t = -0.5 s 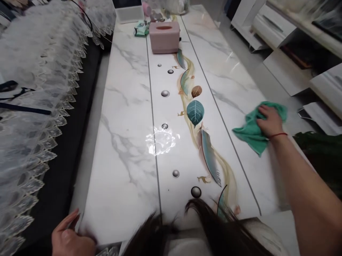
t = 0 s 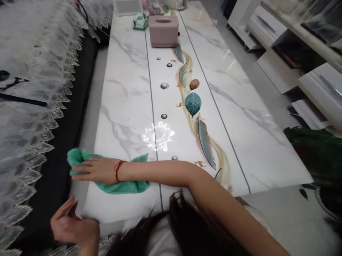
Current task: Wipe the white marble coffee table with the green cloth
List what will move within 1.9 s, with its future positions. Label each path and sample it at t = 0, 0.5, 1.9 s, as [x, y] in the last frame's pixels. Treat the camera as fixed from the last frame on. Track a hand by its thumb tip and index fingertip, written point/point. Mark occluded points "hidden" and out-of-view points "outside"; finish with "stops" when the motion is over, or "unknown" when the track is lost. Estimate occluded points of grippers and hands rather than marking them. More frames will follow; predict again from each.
green cloth: [110, 173] [247, 126] [283, 152]
right hand: [100, 166]/[79, 173] [252, 130]/[239, 116] [256, 150]/[257, 138]

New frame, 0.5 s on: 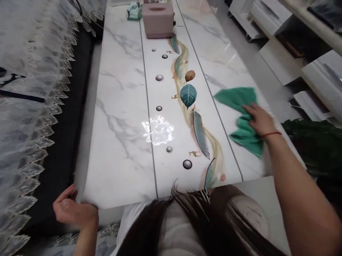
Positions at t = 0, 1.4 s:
green cloth: [243, 117] [278, 141]
right hand: [248, 120]/[236, 108] [251, 140]/[253, 129]

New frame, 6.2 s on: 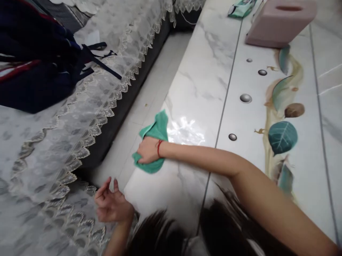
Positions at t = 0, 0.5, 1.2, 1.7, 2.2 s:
green cloth: [152, 142] [157, 186] [222, 83] [190, 197] [254, 81]
left hand: [99, 205]/[106, 190] [102, 200]/[104, 187] [106, 192]/[105, 187] [108, 189]/[107, 180] [107, 189]/[110, 184]
right hand: [138, 161]/[143, 156] [163, 215]/[143, 198] [203, 95]/[208, 81] outside/[180, 221] [242, 86]/[246, 77]

